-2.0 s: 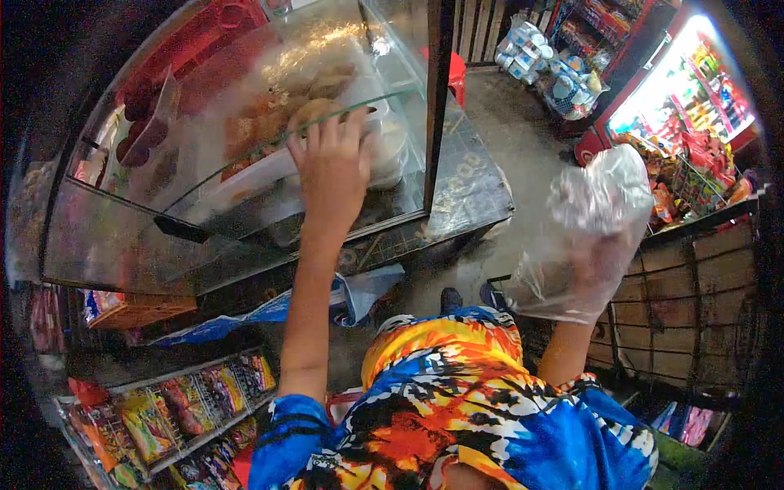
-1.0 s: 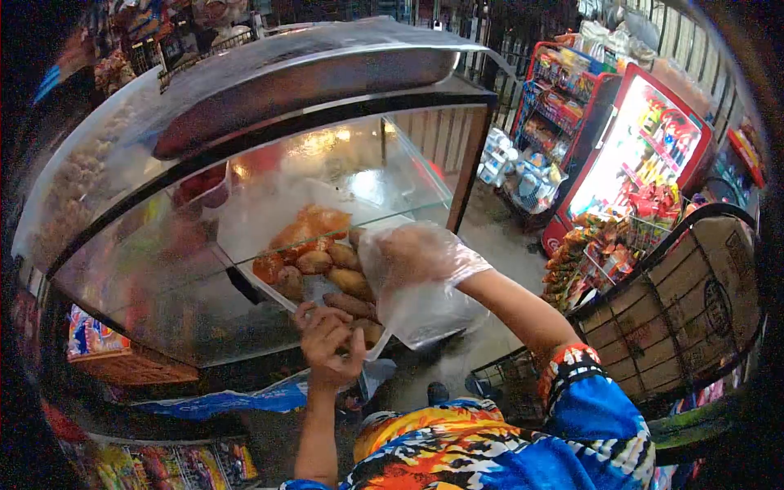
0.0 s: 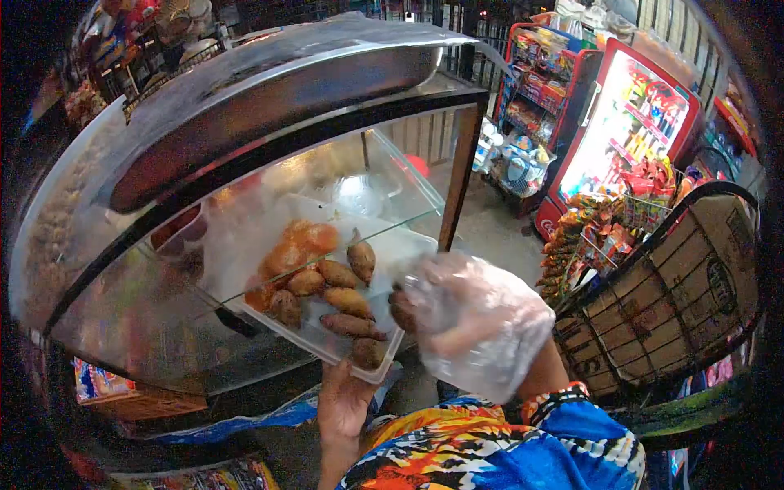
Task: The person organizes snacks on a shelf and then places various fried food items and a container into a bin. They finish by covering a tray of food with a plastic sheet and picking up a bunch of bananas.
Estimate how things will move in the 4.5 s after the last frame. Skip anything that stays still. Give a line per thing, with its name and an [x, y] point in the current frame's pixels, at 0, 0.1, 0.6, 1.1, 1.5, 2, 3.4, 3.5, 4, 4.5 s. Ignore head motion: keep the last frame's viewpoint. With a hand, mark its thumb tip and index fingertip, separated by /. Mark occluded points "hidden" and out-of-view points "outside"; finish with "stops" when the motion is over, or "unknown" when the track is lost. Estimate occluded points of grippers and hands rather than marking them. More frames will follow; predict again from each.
clear plastic bag: [475, 321] [512, 325] [544, 299] [517, 254] [534, 243] [409, 295] [365, 276] [367, 275] [367, 282] [467, 265]
large translucent rectangular food tray: [341, 288] [342, 285] [341, 283] [338, 287] [342, 286] [324, 278] [331, 281] [333, 283] [335, 283] [328, 281]
handful of sweet potatoes: [405, 306] [462, 304] [526, 288] hidden hidden hidden hidden hidden hidden hidden
handful of sweet potatoes: [353, 284] [353, 284] [353, 284] [353, 284] [353, 284] [353, 284] [345, 284] [346, 286] [338, 293] [399, 287]
left hand: [340, 363]/[352, 342] [340, 361]/[353, 341] [334, 360]/[342, 337] [332, 362]/[336, 339] [338, 361]/[342, 337] [337, 363]/[351, 339] [340, 359]/[355, 334] [340, 358]/[355, 335] [339, 358]/[355, 333] [338, 359]/[348, 330]
right hand: [433, 328]/[428, 280] [478, 339]/[456, 280] [536, 278]/[524, 282] [514, 260]/[506, 253] [535, 239]/[525, 223] [404, 323]/[373, 298] [365, 305]/[336, 284] [364, 306]/[344, 281] [355, 310]/[333, 287] [457, 302]/[429, 242]

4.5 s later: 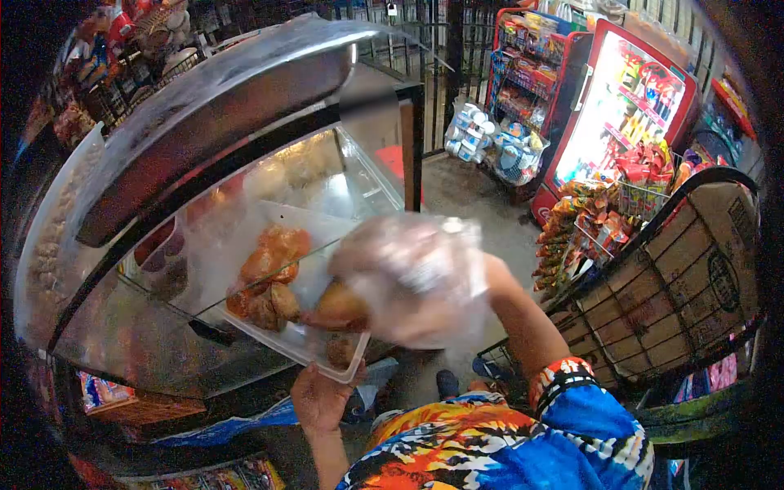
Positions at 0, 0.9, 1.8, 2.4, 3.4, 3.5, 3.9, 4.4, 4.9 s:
clear plastic bag: [410, 279] [489, 271] [484, 306] [367, 319] [331, 317] [336, 310] [327, 299] [504, 275] [521, 301]
handful of sweet potatoes: [343, 303] [481, 269] hidden hidden hidden hidden hidden hidden hidden
handful of sweet potatoes: [336, 343] [336, 343] [336, 343] [336, 343] [315, 320] [318, 311] [297, 298] [470, 275] [505, 297]
left hand: [305, 367]/[317, 338] [411, 330]/[408, 309] [497, 344]/[499, 331] [435, 397]/[432, 376] [324, 369]/[333, 344] [322, 367]/[334, 342] [310, 365]/[327, 337] [436, 373]/[425, 329] [461, 337]/[455, 316]
right hand: [403, 318]/[365, 258] [499, 259]/[486, 266] [493, 315]/[483, 290] [375, 347]/[360, 301] [337, 329]/[312, 321] [336, 330]/[305, 321] [344, 332]/[299, 298] [485, 305]/[468, 253] [496, 302]/[501, 300]

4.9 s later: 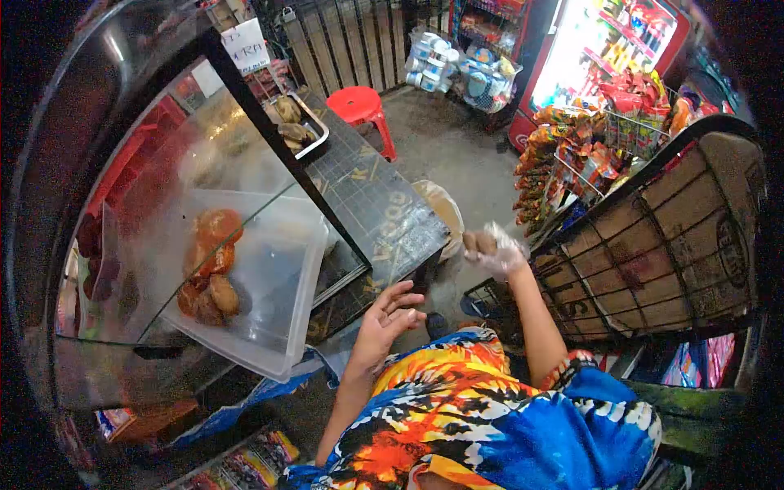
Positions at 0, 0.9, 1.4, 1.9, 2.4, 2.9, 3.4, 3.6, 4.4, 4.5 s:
clear plastic bag: [496, 249] [392, 273] [292, 336] [228, 293] [272, 294] [442, 267] [488, 303] [488, 264] hidden hidden
large translucent rectangular food tray: [245, 276] [245, 276] [245, 276] [245, 276] [245, 276] [252, 287] [237, 287] [235, 287] [218, 270] [220, 269]
handful of sweet potatoes: [217, 300] [217, 300] [217, 300] [208, 302] [260, 297] [413, 260] [478, 294] [481, 259] hidden hidden
left hand: [414, 313]/[409, 284] [415, 341]/[412, 332] [384, 393]/[383, 381] [338, 396]/[338, 386] [331, 387]/[324, 370] [253, 381]/[260, 340] [234, 372]/[245, 336] [233, 376]/[242, 337] [249, 317]/[263, 313] [258, 294]/[278, 310]
right hand: [467, 251]/[473, 248] [405, 317]/[401, 289] [236, 360]/[210, 297] [231, 325]/[205, 315] [262, 311]/[248, 311] [428, 302]/[410, 279] [475, 286]/[472, 281] [467, 265]/[466, 257] [483, 214]/[479, 202] [482, 219]/[477, 210]

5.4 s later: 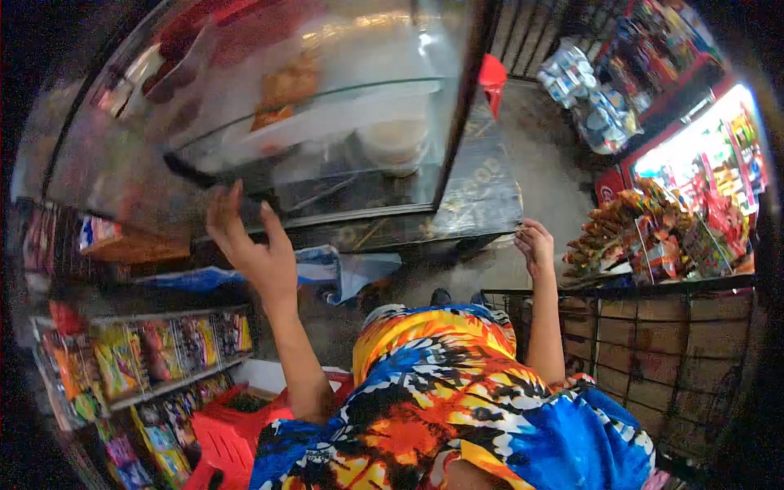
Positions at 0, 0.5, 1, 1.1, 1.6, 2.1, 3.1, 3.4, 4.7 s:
small white wrapped bundle: hidden [326, 139] [326, 139] [326, 139] [350, 114] [357, 127] [463, 285] [513, 266] hidden
round clear plastic tub: [394, 137] [394, 137] [394, 137] [394, 137] [394, 137] [394, 137] [394, 137] [394, 137] [389, 153]
round clear plastic lid: [394, 126] [394, 126] [394, 126] [394, 126] [394, 126] [394, 126] [394, 126] [394, 126] [390, 147]
left hand: [265, 204]/[245, 183] [270, 213]/[235, 187] [320, 243]/[321, 231] [327, 252]/[328, 241] [328, 270]/[329, 261] [345, 269]/[348, 261] [453, 286]/[449, 256] [425, 270]/[427, 259] [388, 180]/[373, 164]
right hand: [529, 228]/[525, 219] [516, 210]/[510, 200] [367, 173]/[367, 148] [359, 174]/[360, 150] [339, 125]/[333, 94] [357, 131]/[357, 123] [465, 296]/[461, 287] [512, 263]/[508, 267] [446, 272]/[439, 269]

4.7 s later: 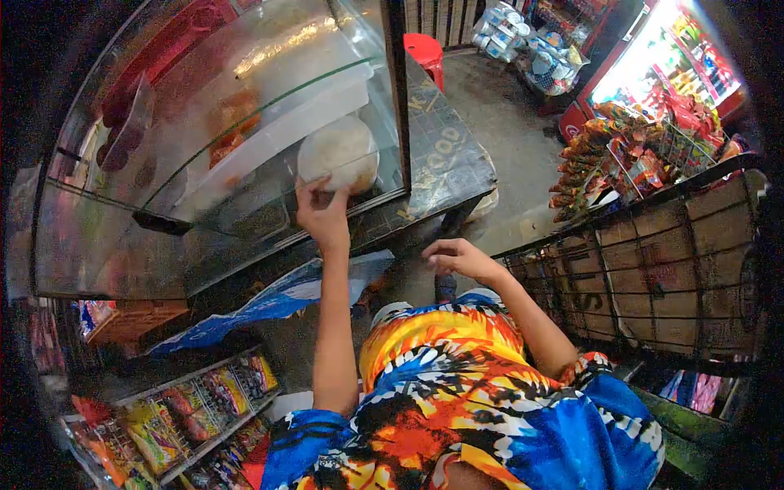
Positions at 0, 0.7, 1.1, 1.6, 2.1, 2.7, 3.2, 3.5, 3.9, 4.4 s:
round clear plastic tub: [339, 160] [381, 247] [401, 242] [414, 268] [474, 249] [511, 203] [480, 176] [478, 166] [476, 182] [480, 173]
round clear plastic lid: [338, 154] [378, 243] [397, 238] [369, 230] [406, 218] [476, 195] [484, 200] stops
left hand: [347, 187]/[327, 176] [390, 292]/[368, 268] [400, 290]/[397, 264] [338, 248]/[339, 234] [389, 203]/[383, 204] [458, 177]/[457, 178] [459, 190]/[453, 194] [459, 191]/[450, 201] [459, 188]/[451, 197] [455, 187]/[447, 194]
right hand: [433, 258]/[426, 257] [412, 220]/[367, 226] [432, 216]/[386, 220] [440, 246]/[397, 241] [500, 235]/[471, 222] [526, 195]/[515, 195] [478, 180]/[490, 167] [474, 174]/[485, 161] [474, 183]/[483, 165] [477, 175]/[488, 165]

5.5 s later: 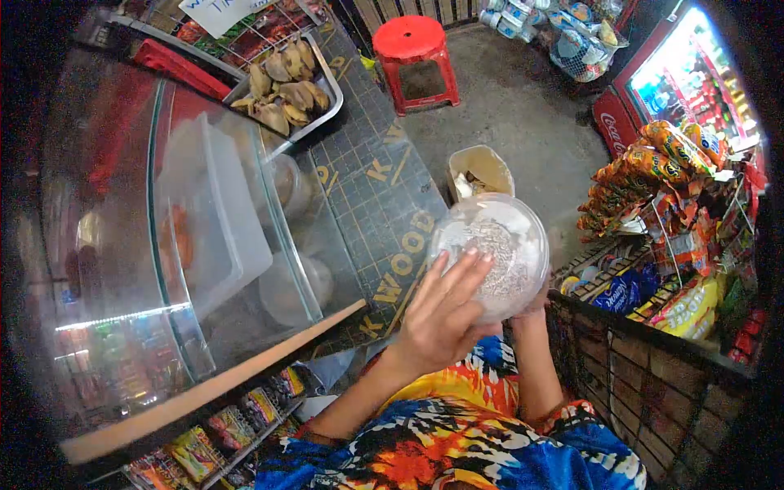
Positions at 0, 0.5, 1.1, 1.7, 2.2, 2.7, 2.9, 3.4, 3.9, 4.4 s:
round clear plastic tub: [490, 261] [439, 151] [361, 84] [393, 126] [429, 191] [400, 267] [409, 275] [413, 189] [275, 51] hidden
round clear plastic lid: [489, 256] [436, 146] [360, 82] [397, 129] [437, 191] [403, 262] [415, 272] [419, 181] [276, 44] hidden
left hand: [493, 317]/[469, 305] [469, 202]/[462, 156] [374, 77]/[321, 66] [364, 119]/[362, 119] [391, 208]/[366, 184] [226, 420]/[214, 416] [193, 398]/[176, 404] [197, 413]/[188, 418] [256, 424]/[227, 429] [281, 425]/[249, 439]
right hand: [551, 260]/[506, 228] [495, 135]/[448, 135] [390, 78]/[364, 74] [389, 112]/[367, 106] [417, 138]/[408, 154] [366, 195]/[365, 223] [375, 205]/[375, 232] [423, 126]/[404, 154] [293, 39]/[296, 39] [197, 108]/[210, 102]

